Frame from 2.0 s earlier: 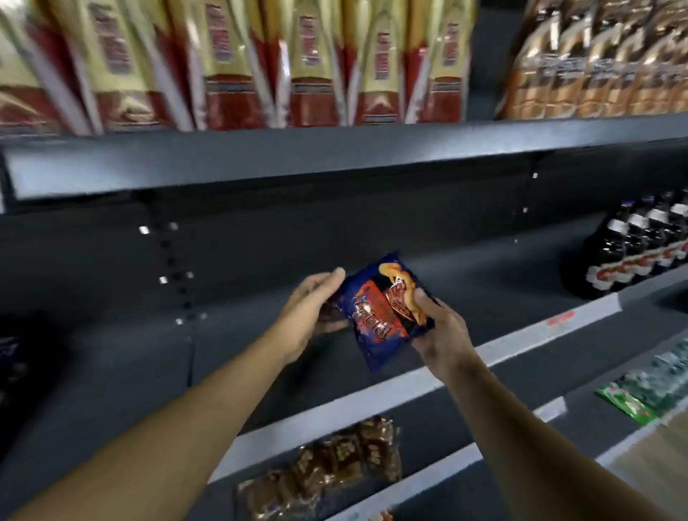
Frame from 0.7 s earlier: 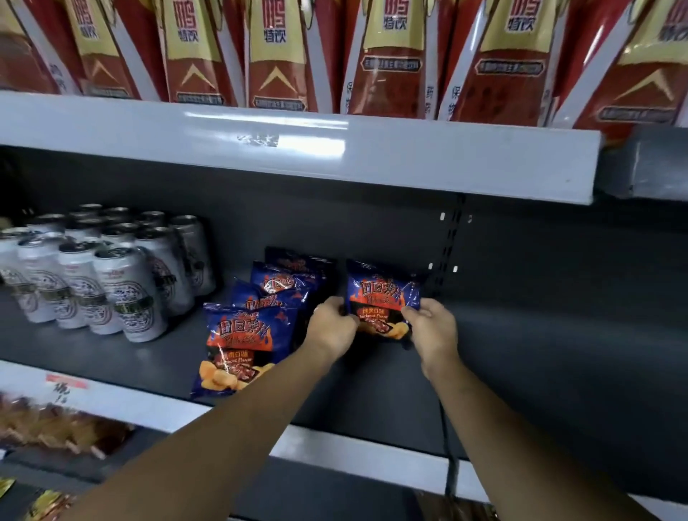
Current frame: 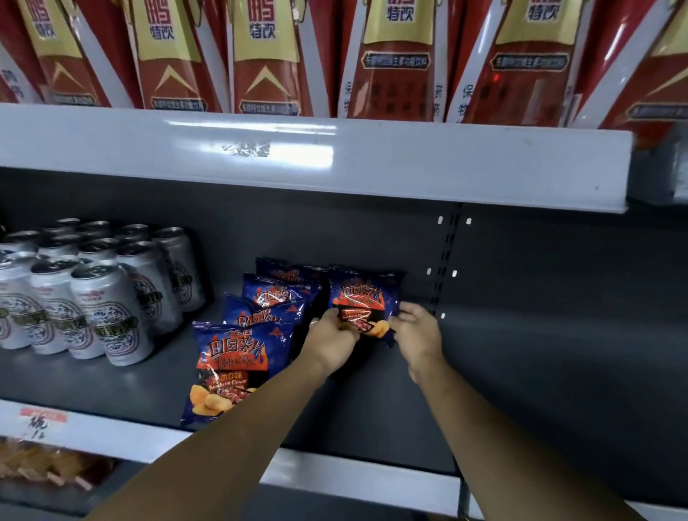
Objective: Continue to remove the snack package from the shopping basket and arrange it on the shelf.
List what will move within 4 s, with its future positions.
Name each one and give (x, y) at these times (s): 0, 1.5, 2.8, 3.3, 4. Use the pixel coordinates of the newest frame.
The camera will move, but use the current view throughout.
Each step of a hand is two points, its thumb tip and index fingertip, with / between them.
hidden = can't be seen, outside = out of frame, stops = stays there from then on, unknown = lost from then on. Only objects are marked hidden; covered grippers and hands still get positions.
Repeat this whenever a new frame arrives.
left hand: (356, 331)/(353, 320) outside outside outside outside
right hand: (389, 322)/(393, 305) outside outside outside outside

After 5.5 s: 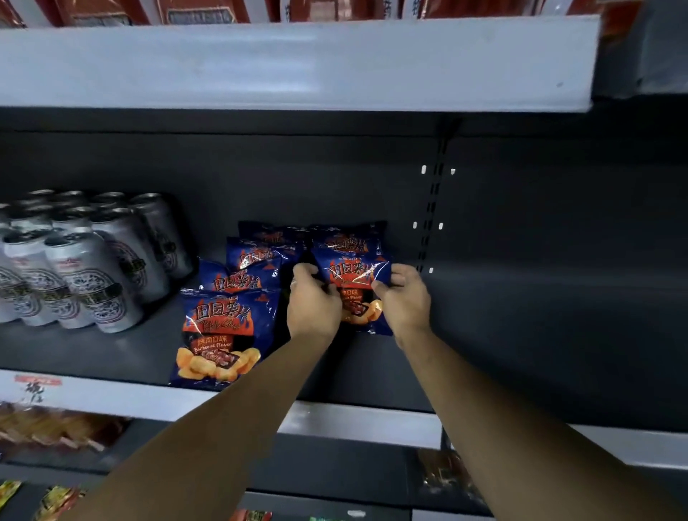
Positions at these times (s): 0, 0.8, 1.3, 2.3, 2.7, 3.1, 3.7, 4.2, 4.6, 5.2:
blue chip bag: hidden hidden hidden outside outside outside outside outside (582, 320) (351, 319)
left hand: (330, 284)/(317, 270) (456, 297)/(455, 296) outside outside outside outside outside outside (554, 308)/(543, 290) (321, 312)/(314, 306)
right hand: (375, 282)/(386, 267) (505, 307)/(502, 303) outside outside outside outside outside outside (606, 319)/(608, 313) (370, 315)/(375, 297)

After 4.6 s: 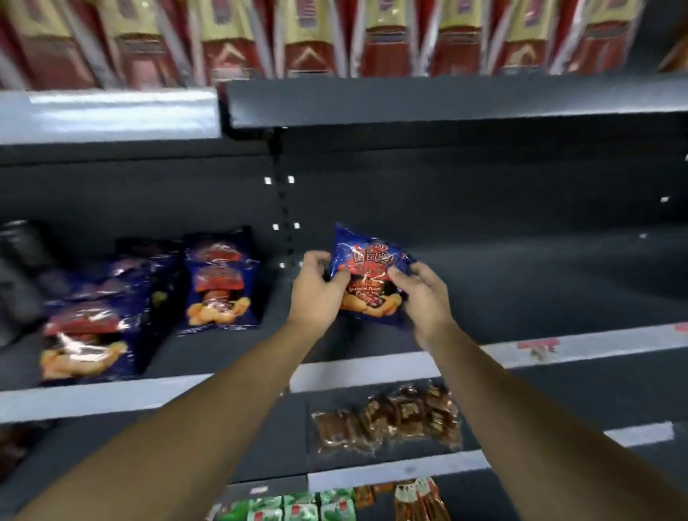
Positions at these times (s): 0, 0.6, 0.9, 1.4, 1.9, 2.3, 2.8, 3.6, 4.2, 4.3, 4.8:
blue chip bag: (370, 277) (215, 305) (214, 296) (211, 293) (208, 285) stops
left hand: (347, 271)/(339, 259) (187, 301)/(185, 299) (198, 305)/(186, 289) (197, 307)/(190, 305) (254, 305)/(247, 307) (421, 318)/(419, 320) outside outside outside outside outside
right hand: (388, 275)/(389, 271) (235, 301)/(237, 285) (238, 295)/(235, 279) (241, 296)/(250, 277) (299, 291)/(291, 287) (466, 314)/(458, 311) outside outside outside outside outside

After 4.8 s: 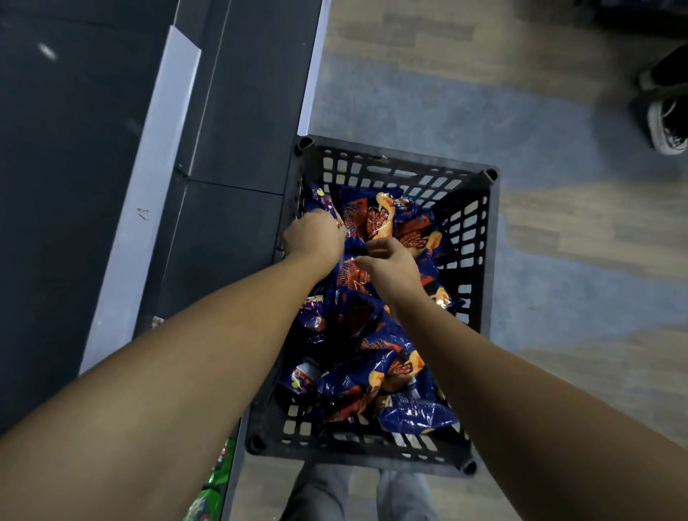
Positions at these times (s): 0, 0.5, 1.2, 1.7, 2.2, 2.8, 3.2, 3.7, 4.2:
blue chip bag: (323, 209) (347, 226) hidden hidden hidden hidden hidden hidden hidden
left hand: (336, 226)/(318, 228) (312, 187)/(312, 203) unknown
right hand: (357, 258)/(366, 242) (344, 245)/(367, 218) unknown

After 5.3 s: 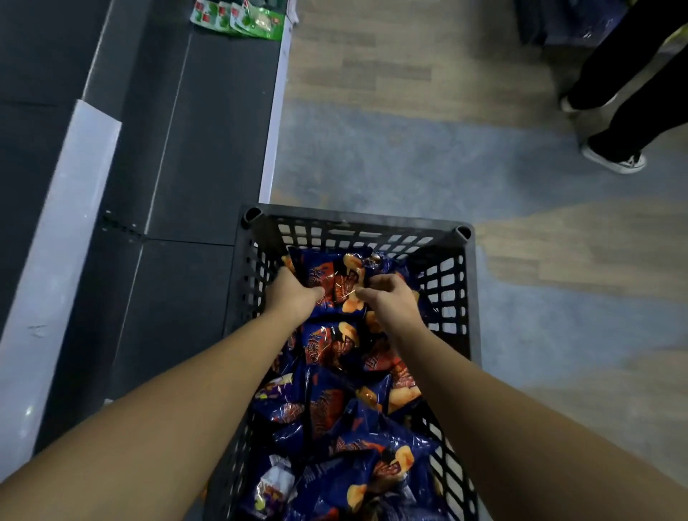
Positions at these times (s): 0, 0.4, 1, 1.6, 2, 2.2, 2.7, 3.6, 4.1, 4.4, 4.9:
blue chip bag: hidden hidden (303, 337) (303, 337) (303, 337) (303, 337) (303, 337) (303, 337) (303, 337) (303, 337) (300, 295)
left hand: (322, 287)/(302, 278) (332, 275)/(324, 262) unknown
right hand: (356, 287)/(367, 280) (358, 254)/(371, 228) unknown

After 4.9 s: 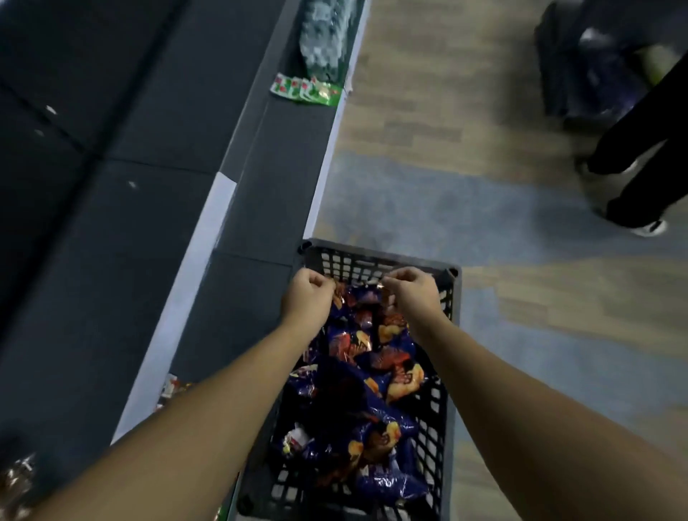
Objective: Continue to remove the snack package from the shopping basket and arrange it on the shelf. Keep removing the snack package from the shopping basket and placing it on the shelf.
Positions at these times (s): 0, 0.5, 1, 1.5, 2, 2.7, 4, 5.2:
blue chip bag: (332, 301) (331, 289) (341, 301) (369, 268) (130, 260) hidden hidden hidden
left hand: (327, 284)/(328, 288) (337, 299)/(321, 302) (327, 312)/(326, 308) (358, 317)/(365, 316) outside/(61, 229) unknown
right hand: (386, 283)/(384, 283) (366, 309)/(361, 309) (366, 302)/(364, 321) (372, 267)/(375, 286) (186, 239)/(221, 205) unknown

